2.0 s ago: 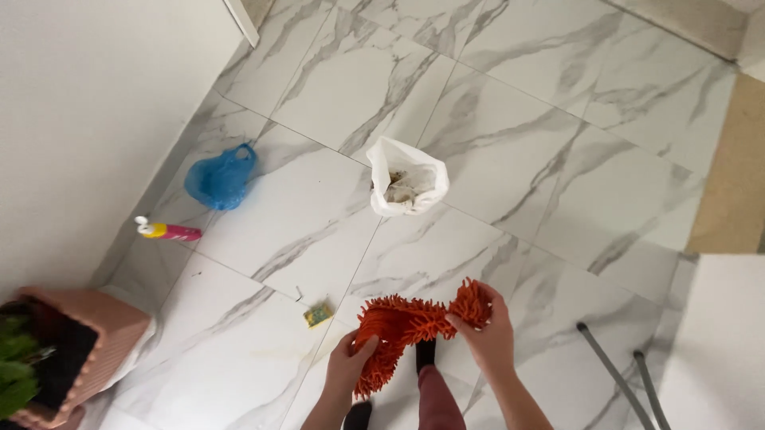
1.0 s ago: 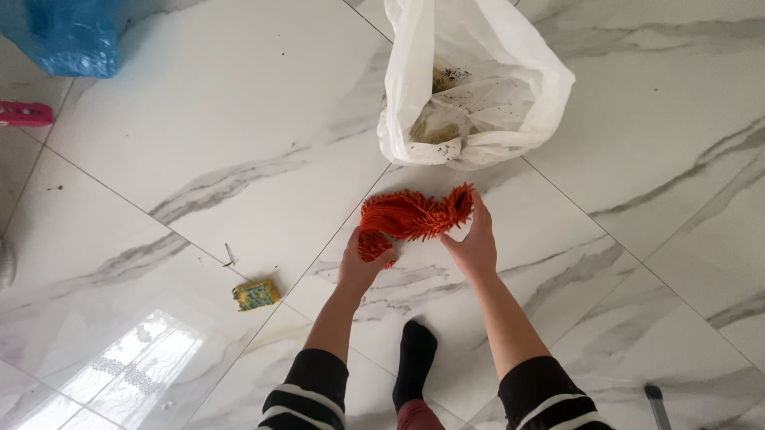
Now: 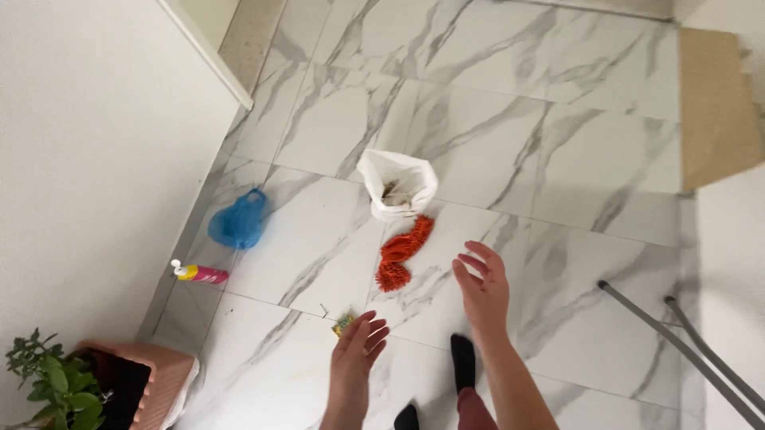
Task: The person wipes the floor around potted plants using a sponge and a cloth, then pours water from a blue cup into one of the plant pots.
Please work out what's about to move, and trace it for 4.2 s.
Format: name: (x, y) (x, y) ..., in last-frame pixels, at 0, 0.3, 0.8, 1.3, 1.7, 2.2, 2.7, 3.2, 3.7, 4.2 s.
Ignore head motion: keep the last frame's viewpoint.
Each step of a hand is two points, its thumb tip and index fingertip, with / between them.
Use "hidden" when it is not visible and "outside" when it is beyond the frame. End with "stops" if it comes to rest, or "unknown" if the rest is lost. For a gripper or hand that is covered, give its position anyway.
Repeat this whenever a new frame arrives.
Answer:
blue plastic cup: hidden hidden outside outside outside outside outside outside outside (342, 360)
left hand: (365, 325)/(374, 315) (376, 386)/(386, 375) outside outside outside outside outside outside outside (323, 408)/(329, 404)
right hand: (459, 263)/(469, 246) (550, 333)/(557, 310) outside outside outside outside outside outside outside (354, 376)/(362, 364)

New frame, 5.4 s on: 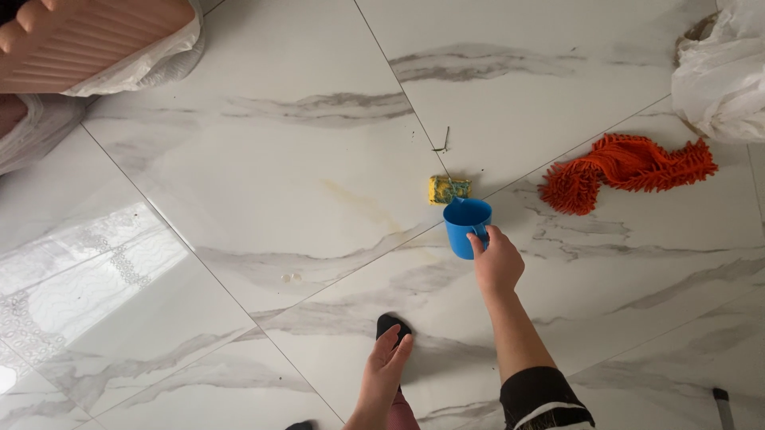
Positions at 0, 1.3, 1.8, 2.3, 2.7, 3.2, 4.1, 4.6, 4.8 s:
blue plastic cup: (467, 227) (474, 242) (195, 369) outside outside outside outside outside outside
left hand: (408, 337)/(400, 326) (379, 382)/(376, 357) outside outside outside outside outside outside outside
right hand: (472, 234)/(485, 231) (483, 270)/(494, 269) (223, 429)/(244, 409) outside outside outside outside outside outside

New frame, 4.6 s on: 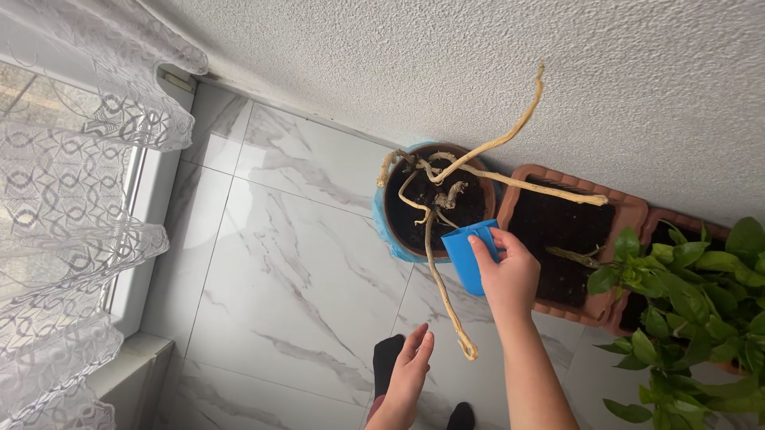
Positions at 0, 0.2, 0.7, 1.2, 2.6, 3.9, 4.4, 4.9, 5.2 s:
blue plastic cup: (470, 254) (472, 259) (499, 300) outside outside outside outside outside outside
left hand: (430, 334)/(429, 325) (435, 337)/(432, 328) (467, 361)/(461, 344) outside outside outside outside outside outside
right hand: (475, 238)/(487, 233) (482, 252)/(491, 247) (496, 333)/(509, 333) outside outside outside outside outside outside

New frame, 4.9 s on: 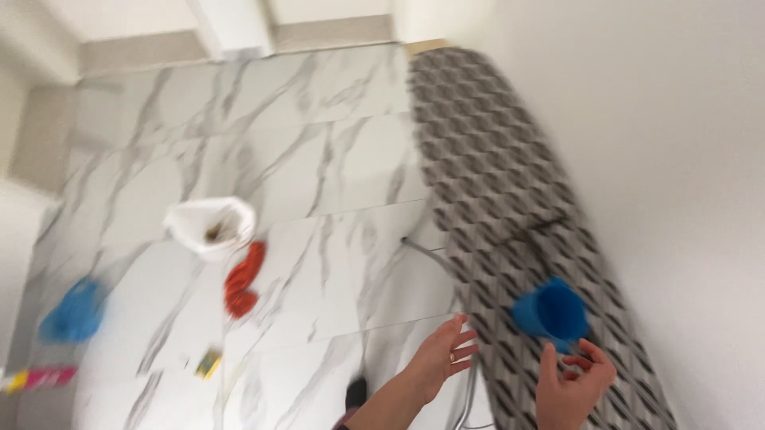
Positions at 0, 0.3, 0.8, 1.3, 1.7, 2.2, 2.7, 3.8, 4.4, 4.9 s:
yellow and green sponge: (209, 363) (209, 363) (209, 363) (209, 363) (209, 363) (209, 363) (197, 408) (208, 413) outside outside
left hand: (457, 316)/(466, 319) (369, 303)/(387, 305) (201, 295)/(230, 287) (118, 368)/(148, 347) (156, 402)/(182, 386) (213, 382)/(225, 383) (198, 424)/outside (231, 412)/(218, 412) outside (202, 427)/outside
right hand: (554, 343)/(579, 346) (406, 291)/(412, 279) (218, 251)/(218, 244) (96, 304)/(99, 303) (147, 343)/(153, 341) (221, 352)/(222, 349) (205, 401)/(204, 402) (222, 406)/(210, 417) (196, 425)/outside (199, 421)/outside

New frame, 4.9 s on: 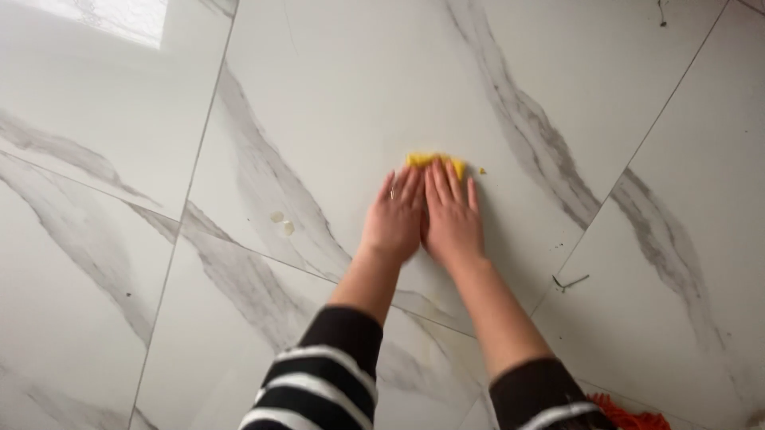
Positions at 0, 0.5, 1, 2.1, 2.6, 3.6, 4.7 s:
yellow and green sponge: (436, 170) (427, 147) (440, 173) (493, 229) (496, 240) (434, 306) (455, 243)
left hand: (420, 216)/(424, 180) (408, 199)/(414, 160) (419, 217)/(427, 185) (467, 266)/(478, 237) (467, 275)/(482, 249) (412, 348)/(422, 317) (435, 285)/(444, 256)
right hand: (435, 216)/(426, 170) (435, 199)/(418, 149) (437, 218)/(431, 176) (474, 276)/(486, 228) (468, 283)/(488, 239) (422, 350)/(428, 309) (456, 287)/(445, 243)

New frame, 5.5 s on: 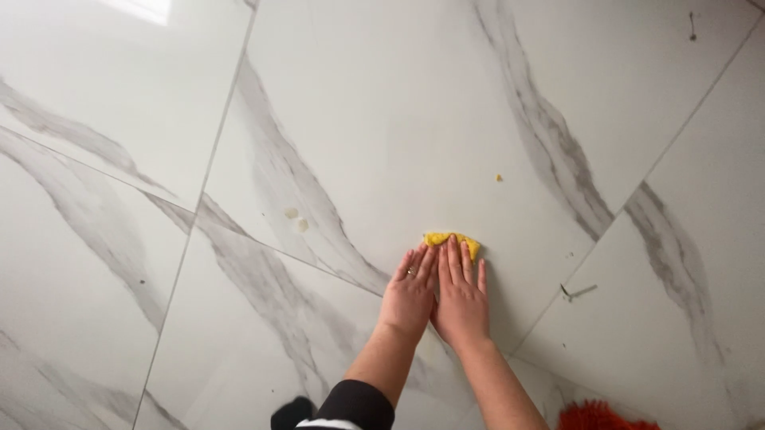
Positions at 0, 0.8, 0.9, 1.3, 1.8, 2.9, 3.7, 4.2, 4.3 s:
yellow and green sponge: (452, 247) (422, 144) (413, 205) (450, 350) (434, 330) (443, 325) (469, 253) (437, 318) (420, 287)
left hand: (429, 290)/(439, 258) (407, 189)/(413, 157) (400, 253)/(405, 220) (437, 392)/(442, 360) (406, 365)/(419, 343) (416, 373)/(433, 334) (440, 294)/(457, 263) (422, 365)/(428, 330) (402, 342)/(411, 300)
right hand: (453, 299)/(443, 248) (430, 185)/(413, 147) (420, 251)/(405, 211) (444, 388)/(444, 351) (422, 368)/(425, 334) (438, 365)/(436, 326) (463, 294)/(462, 254) (436, 351)/(430, 321) (424, 323)/(413, 290)

